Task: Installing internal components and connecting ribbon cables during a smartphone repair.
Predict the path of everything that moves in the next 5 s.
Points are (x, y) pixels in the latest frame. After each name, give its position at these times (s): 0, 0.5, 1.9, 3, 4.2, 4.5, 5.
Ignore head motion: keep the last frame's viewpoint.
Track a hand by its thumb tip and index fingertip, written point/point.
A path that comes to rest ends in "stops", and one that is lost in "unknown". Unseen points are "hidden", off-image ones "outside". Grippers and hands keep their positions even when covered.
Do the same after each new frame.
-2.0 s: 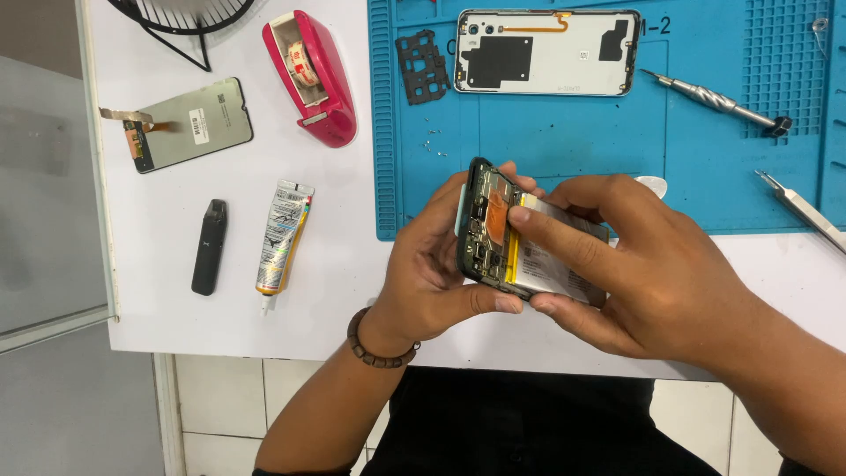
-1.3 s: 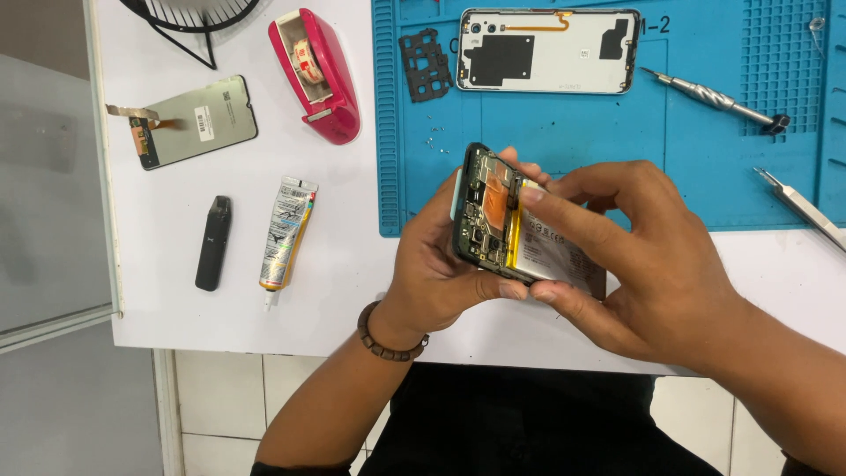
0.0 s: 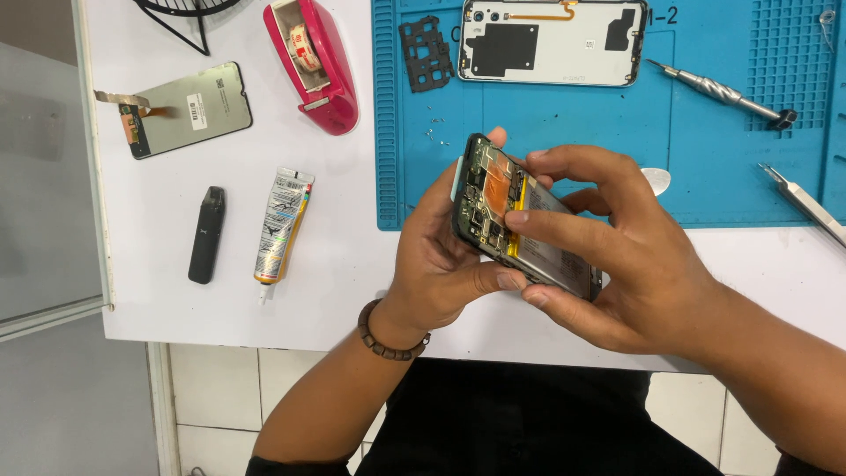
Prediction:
opened smartphone with black screen and exposed battery: (524, 222) (528, 225) (520, 222) (517, 225) (504, 194) (511, 212) (517, 196)
left hand: (520, 275)/(494, 140) (526, 277)/(503, 147) (513, 277)/(490, 143) (507, 283)/(484, 148) (506, 221)/(485, 157) (506, 236)/(498, 179) (513, 233)/(497, 188)
right hand: (529, 293)/(514, 223) (529, 291)/(517, 220) (523, 294)/(508, 222) (524, 292)/(509, 233) (503, 277)/(544, 170) (558, 216)/(546, 208) (565, 201)/(568, 204)

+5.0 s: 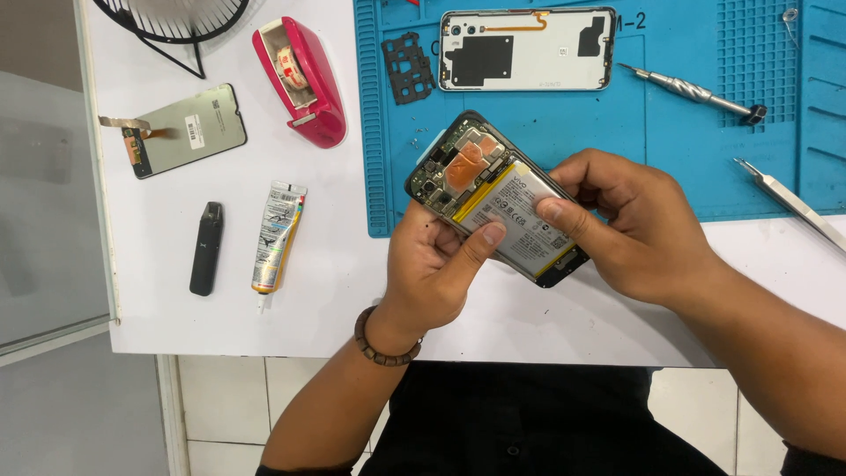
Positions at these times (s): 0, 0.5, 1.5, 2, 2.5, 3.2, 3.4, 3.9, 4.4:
opened smartphone with black screen and exposed battery: (498, 200) (496, 197) (501, 223) (497, 224) (500, 226) (520, 229) (512, 222) (500, 214) (502, 223)
left hand: (495, 235)/(478, 192) (489, 227)/(475, 183) (482, 268)/(464, 154) (477, 270)/(455, 151) (482, 281)/(452, 158) (464, 243)/(452, 164) (463, 218)/(440, 175) (457, 223)/(431, 175) (450, 217)/(433, 174)
right hand: (544, 202)/(548, 205) (538, 201)/(539, 197) (512, 292)/(497, 194) (508, 288)/(489, 195) (510, 294)/(490, 233) (561, 281)/(512, 214) (564, 255)/(496, 217) (548, 228)/(519, 210) (546, 236)/(513, 211)

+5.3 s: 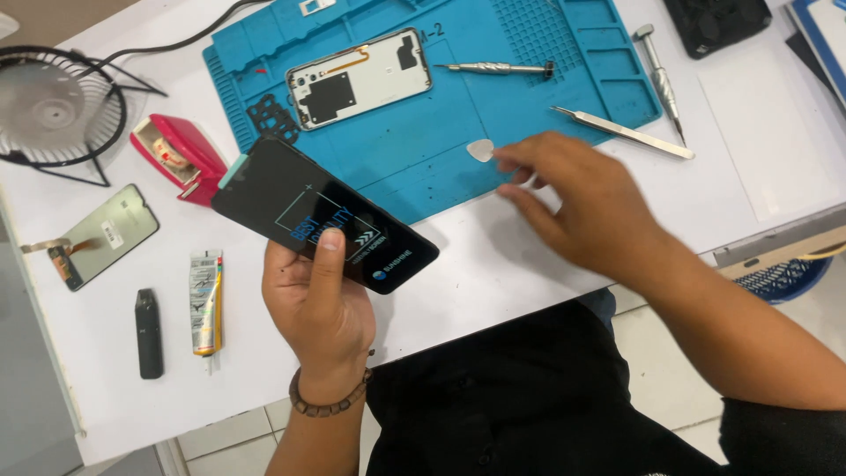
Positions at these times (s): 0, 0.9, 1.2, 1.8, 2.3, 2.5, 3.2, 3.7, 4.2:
opened smartphone with black screen and exposed battery: (324, 216) (273, 224) (260, 227) (196, 271) (193, 277) (200, 273) (147, 309) (160, 304) (196, 285)
white plastic opening pick: (480, 149) (531, 22) (521, 23) stops
left hand: (330, 233)/(315, 201) (278, 236)/(252, 208) (268, 241)/(239, 212) (211, 288)/(182, 266) (210, 295)/(179, 270) (216, 289)/(189, 267) (163, 325)/(133, 301) (173, 319)/(151, 294) (204, 298)/(180, 277)
right hand: (502, 192)/(495, 164) (543, 3)/(532, 5) (446, 227)/(425, 156) (429, 274)/(401, 206) (437, 213)/(412, 142) (413, 361)/(363, 311) (399, 215)/(373, 137) (385, 321)/(331, 277) (407, 333)/(366, 261)

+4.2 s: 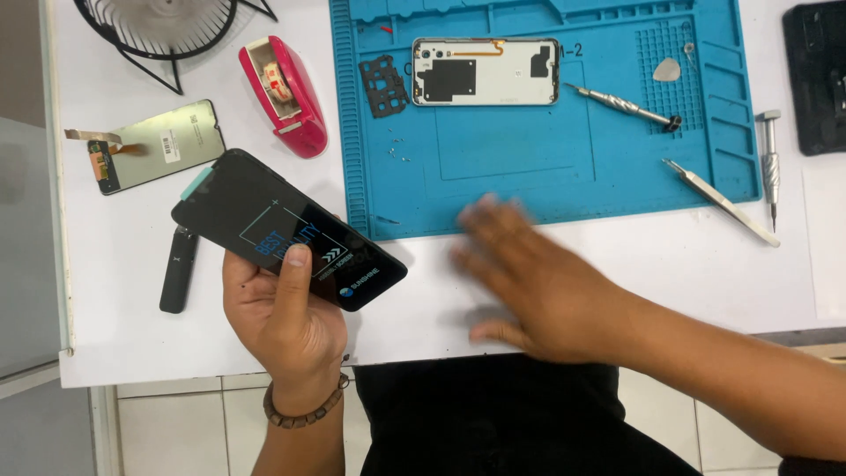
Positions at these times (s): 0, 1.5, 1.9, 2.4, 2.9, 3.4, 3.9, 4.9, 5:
opened smartphone with black screen and exposed battery: (290, 231) (459, 203) (492, 197) (485, 192) (500, 201) (508, 225) (510, 226) stops
left hand: (297, 249)/(272, 218) (425, 215)/(399, 162) (492, 159)/(488, 128) (473, 150)/(472, 129) (454, 171)/(477, 121) (422, 164)/(470, 185) (411, 166)/(451, 185) (398, 161)/(455, 195) (396, 163)/(453, 196)
right hand: (474, 337)/(453, 254) (496, 228)/(487, 205) (525, 223)/(519, 202) (524, 218)/(520, 205) (533, 213)/(522, 206) (539, 220)/(520, 220) stops

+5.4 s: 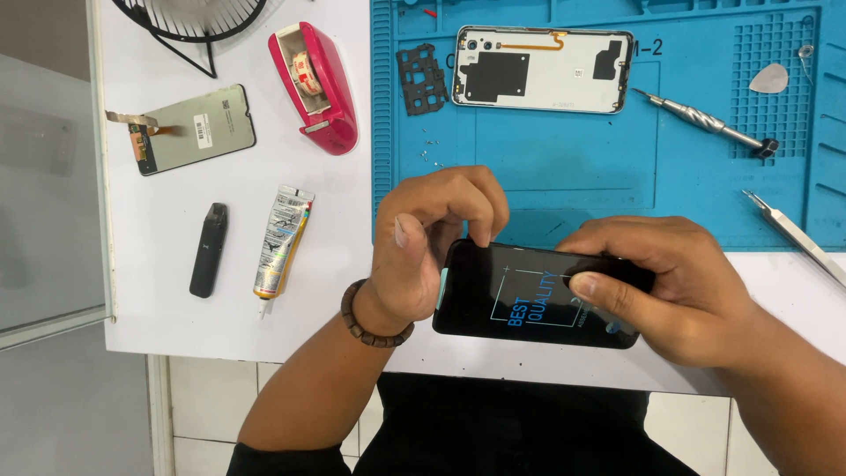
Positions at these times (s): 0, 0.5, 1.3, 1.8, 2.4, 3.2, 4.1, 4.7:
opened smartphone with black screen and exposed battery: (539, 295) (539, 296) (551, 259) (587, 221) (560, 244) (556, 219) (540, 199) (626, 173)
left hand: (404, 220)/(480, 247) (410, 215)/(479, 249) (350, 138)/(383, 154) (403, 217)/(403, 204) (481, 278)/(466, 259) (532, 246)/(465, 154) (513, 232)/(506, 146) (613, 360)/(555, 329)
right hand: (576, 277)/(557, 276) (573, 277)/(553, 271) (596, 251)/(579, 244) (632, 227)/(605, 217) (619, 243)/(598, 218) (590, 212)/(562, 212) (573, 192)/(580, 187) (654, 188)/(627, 176)

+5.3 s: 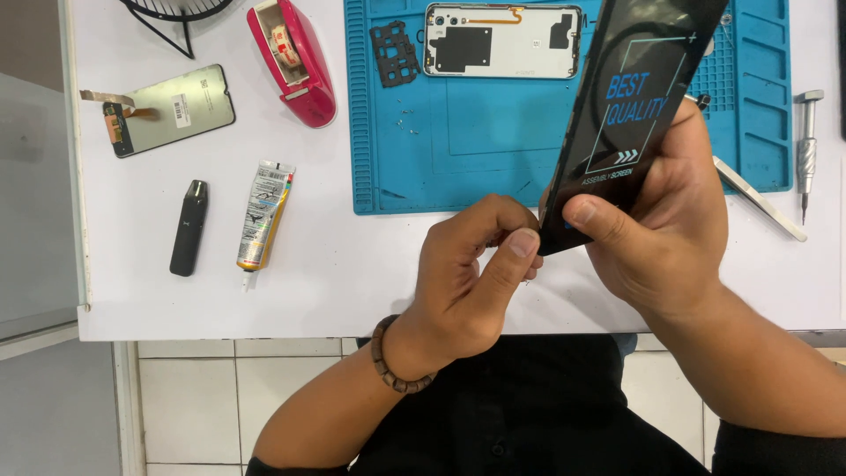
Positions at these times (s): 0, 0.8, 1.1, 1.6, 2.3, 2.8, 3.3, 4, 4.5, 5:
opened smartphone with black screen and exposed battery: (631, 116) (636, 103) (580, 99) (511, 149) (509, 161) (508, 162) (517, 161) (480, 183) stops
left hand: (527, 235)/(527, 258) (413, 211)/(431, 257) (408, 177)/(366, 105) (489, 186)/(486, 110) (484, 196)/(492, 129) (487, 191)/(485, 147) (506, 198)/(491, 143) (291, 114)/(203, 45) (293, 121)/(244, 60) (280, 99)/(253, 65)
right hand: (575, 205)/(622, 110) (591, 187)/(645, 106) (613, 149)/(625, 95) (541, 151)/(538, 150) (540, 193)/(527, 169) (538, 193)/(531, 162) (535, 194)/(534, 159) (501, 132)/(487, 115) (298, 80)/(301, 89) (320, 113)/(320, 130)

